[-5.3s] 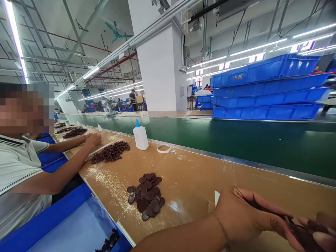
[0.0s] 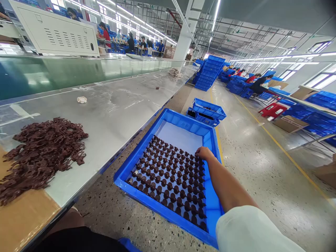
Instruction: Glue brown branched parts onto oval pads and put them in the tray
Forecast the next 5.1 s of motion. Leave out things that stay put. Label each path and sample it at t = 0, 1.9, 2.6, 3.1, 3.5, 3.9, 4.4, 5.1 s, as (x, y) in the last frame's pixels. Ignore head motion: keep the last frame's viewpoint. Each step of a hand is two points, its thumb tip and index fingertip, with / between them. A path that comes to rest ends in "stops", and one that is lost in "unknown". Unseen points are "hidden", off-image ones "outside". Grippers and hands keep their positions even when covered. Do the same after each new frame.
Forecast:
right hand: (195, 152)/(196, 151) outside unknown

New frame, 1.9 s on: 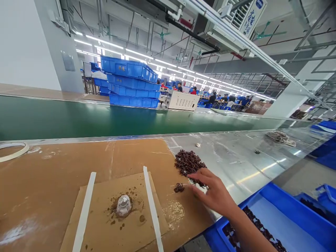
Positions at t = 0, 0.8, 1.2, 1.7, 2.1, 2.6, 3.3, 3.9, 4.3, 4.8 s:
brown oval pad: hidden (72, 153) (92, 155) (97, 156) (92, 157) (83, 155) (82, 155) (119, 166) (119, 169) (116, 168)
brown branched part: (179, 188) (177, 160) (142, 146) (136, 159) (130, 189) (127, 195) (126, 196) (130, 163) (126, 165) (125, 168)
right hand: (190, 183)/(188, 176) (175, 160)/(171, 164) (141, 142)/(138, 148) (134, 157)/(132, 160) (126, 189)/(127, 191) (122, 197)/(126, 201) (122, 198)/(127, 202) (129, 161)/(130, 161) (127, 162)/(127, 164) (123, 169)/(123, 169)

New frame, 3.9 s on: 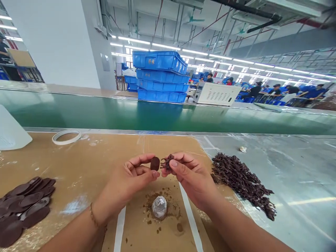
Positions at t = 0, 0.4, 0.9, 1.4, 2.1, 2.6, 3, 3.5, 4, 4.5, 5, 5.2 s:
brown oval pad: (155, 164) (157, 168) (155, 167) (155, 169) (155, 174) (156, 177) (153, 186) stops
brown branched part: (167, 163) (164, 165) (163, 168) (161, 169) (160, 172) (161, 174) (158, 183) stops
left hand: (157, 170)/(153, 157) (160, 177)/(157, 161) (157, 174)/(159, 159) (156, 174)/(158, 161) (159, 179)/(158, 166) (160, 179)/(158, 168) (160, 183)/(153, 177) (161, 182)/(152, 170) (160, 182)/(153, 164) stops
right hand: (172, 162)/(170, 161) (170, 163)/(167, 165) (166, 171)/(165, 170) (163, 173)/(161, 172) (161, 176)/(164, 181) (162, 178)/(166, 185) (163, 186)/(170, 195) (167, 183)/(173, 193) (166, 184)/(171, 195) (164, 183)/(169, 194) (163, 186)/(170, 195) (163, 186)/(168, 195)

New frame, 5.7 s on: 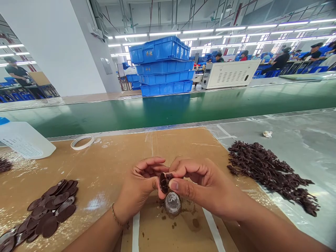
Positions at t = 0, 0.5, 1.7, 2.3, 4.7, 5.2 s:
left hand: (169, 178)/(161, 161) (169, 179)/(163, 160) (171, 180)/(164, 162) (171, 178)/(167, 164) unknown
right hand: (169, 183)/(178, 192) (170, 184)/(178, 193) (171, 183)/(180, 192) (173, 177)/(176, 186) unknown

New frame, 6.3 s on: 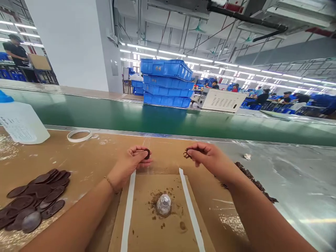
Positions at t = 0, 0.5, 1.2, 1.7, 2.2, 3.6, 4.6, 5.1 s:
brown oval pad: (146, 154) (145, 156) (143, 156) (151, 158) (164, 164) (167, 170) (164, 179) (164, 179)
brown branched part: (188, 153) (167, 194) (163, 198) (178, 164) (179, 162) (171, 169) (171, 172) (171, 173)
left hand: (150, 150)/(147, 150) (148, 153)/(146, 152) (145, 153)/(143, 153) (154, 155)/(154, 152) (168, 170)/(167, 155) (172, 174)/(172, 163) (171, 176)/(166, 172) (171, 174)/(167, 171)
right hand: (188, 149)/(186, 154) (165, 191)/(164, 193) (165, 195)/(164, 200) (182, 159)/(182, 158) (184, 157)/(182, 155) (173, 171)/(172, 169) (173, 175)/(177, 179) (173, 175)/(175, 178)

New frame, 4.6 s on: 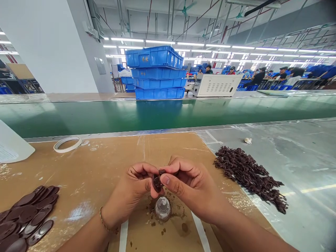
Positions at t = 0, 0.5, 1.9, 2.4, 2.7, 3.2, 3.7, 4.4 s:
right hand: (162, 181)/(168, 184) (162, 181)/(166, 183) (161, 178)/(165, 182) (162, 178)/(163, 184) stops

